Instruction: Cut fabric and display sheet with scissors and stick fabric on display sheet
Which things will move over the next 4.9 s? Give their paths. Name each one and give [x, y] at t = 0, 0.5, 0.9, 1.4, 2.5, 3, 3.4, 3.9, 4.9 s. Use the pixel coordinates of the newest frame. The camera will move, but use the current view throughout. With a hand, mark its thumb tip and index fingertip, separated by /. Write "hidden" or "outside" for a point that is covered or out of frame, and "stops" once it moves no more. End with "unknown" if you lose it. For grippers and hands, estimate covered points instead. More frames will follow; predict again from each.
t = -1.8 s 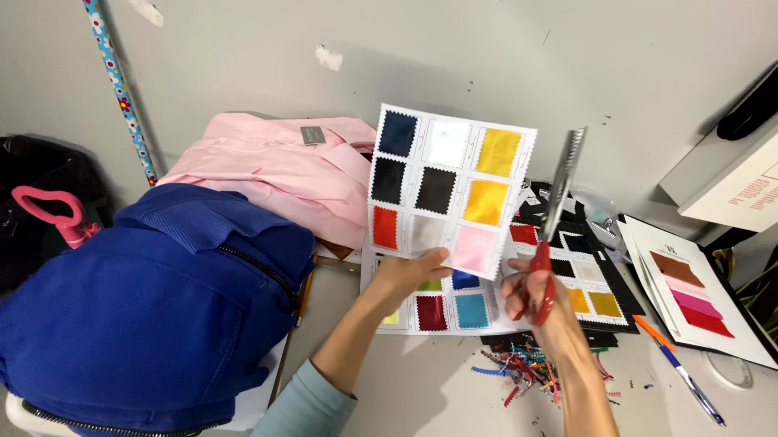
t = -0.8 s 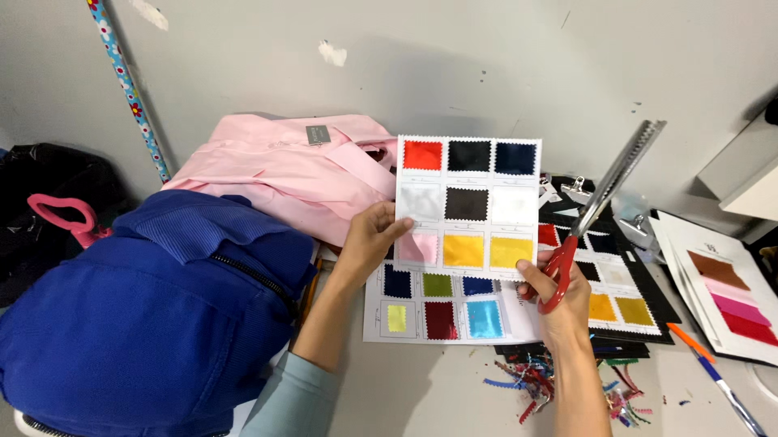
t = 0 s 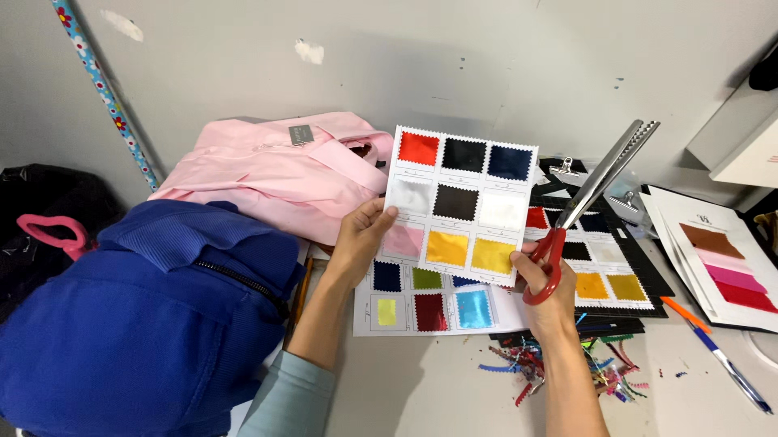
white card with nine satin swatches and zigzag edges: [456, 204] [396, 166] [429, 190] [457, 207] [368, 132] [350, 126] [349, 127] [343, 125] [353, 129]
red-handled pinking shears: [569, 215] [537, 207] [534, 204] [562, 212] [501, 220] [461, 238] [459, 237] [452, 239] [451, 240]
left hand: [399, 208]/[406, 202] [364, 191]/[366, 171] [375, 201]/[382, 182] [405, 224]/[415, 206] [385, 191]/[400, 199] [370, 185]/[380, 197] [369, 183]/[379, 196] [364, 182]/[375, 194] [371, 186]/[380, 191]
right hand: [509, 252]/[517, 246] [526, 262]/[503, 243] [517, 265]/[496, 252] [503, 258]/[510, 263] [495, 296]/[464, 252] [469, 300]/[445, 272] [466, 295]/[445, 275] [469, 310]/[439, 278] [462, 309]/[433, 280]

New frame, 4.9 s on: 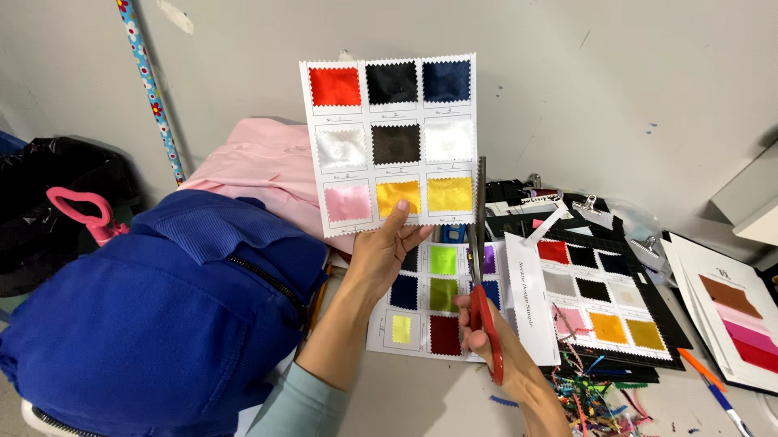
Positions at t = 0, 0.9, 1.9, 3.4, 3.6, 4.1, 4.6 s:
right hand: [486, 338]/[453, 303] [489, 339]/[450, 303] [490, 337]/[453, 301] [468, 321]/[462, 324] [467, 321]/[463, 325] [457, 320]/[465, 324] [460, 320]/[463, 326]

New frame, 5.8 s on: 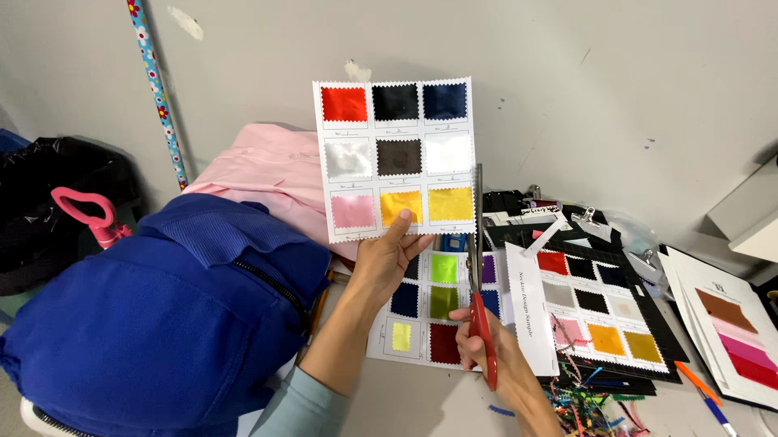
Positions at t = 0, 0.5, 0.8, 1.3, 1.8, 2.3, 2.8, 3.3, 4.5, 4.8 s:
white card with nine satin swatches and zigzag edges: [399, 158] [404, 159] [407, 161] [426, 168] [451, 177] [449, 177] [452, 179] stops
red-handled pinking shears: [478, 272] [480, 273] [483, 273] [495, 272] [512, 273] stops
left hand: [409, 210]/[416, 221] [413, 214]/[421, 223] [415, 216]/[420, 226] [426, 223]/[433, 236] [445, 234]/[443, 254] [446, 235]/[443, 250] [448, 236]/[442, 257] [445, 235]/[444, 246] [450, 239]/[427, 261] [452, 239]/[416, 271]
right hand: [465, 329]/[451, 321] [488, 344]/[450, 321] [496, 342]/[451, 323] [506, 340]/[458, 315] [519, 340]/[471, 302] [521, 339]/[475, 304] [522, 337]/[476, 302] [524, 336]/[474, 303] [521, 333]/[475, 304] [516, 327]/[477, 308]

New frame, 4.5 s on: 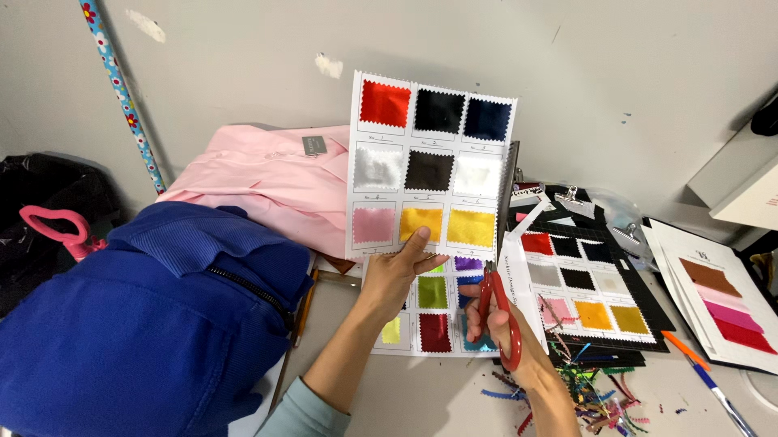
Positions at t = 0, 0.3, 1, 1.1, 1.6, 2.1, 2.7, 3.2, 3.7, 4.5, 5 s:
white card with nine satin swatches and zigzag edges: [429, 171] [428, 172] [426, 171] [428, 172] [425, 172] [424, 172] [425, 172] [436, 179] [449, 190] stops
red-handled pinking shears: [495, 257] [494, 257] [495, 255] [495, 254] [493, 255] [493, 255] [494, 255] [507, 255] [522, 253] [530, 247] [529, 242]
left hand: [429, 228]/[408, 253] [431, 228]/[397, 263] [428, 227]/[413, 255] [430, 228]/[399, 268] [429, 228]/[417, 264] [428, 229]/[439, 255] [427, 229]/[434, 256] [435, 235]/[416, 263] [443, 248]/[445, 247] [449, 251]/[453, 250] [446, 251]/[452, 254]
right hand: [504, 317]/[460, 291] [498, 311]/[462, 295] [481, 304]/[469, 308] [480, 303]/[470, 309] [474, 302]/[470, 311] [470, 301]/[471, 312] [483, 307]/[463, 299] [514, 317]/[468, 295] [529, 316]/[478, 287] [533, 312]/[485, 289] [537, 306]/[482, 268]

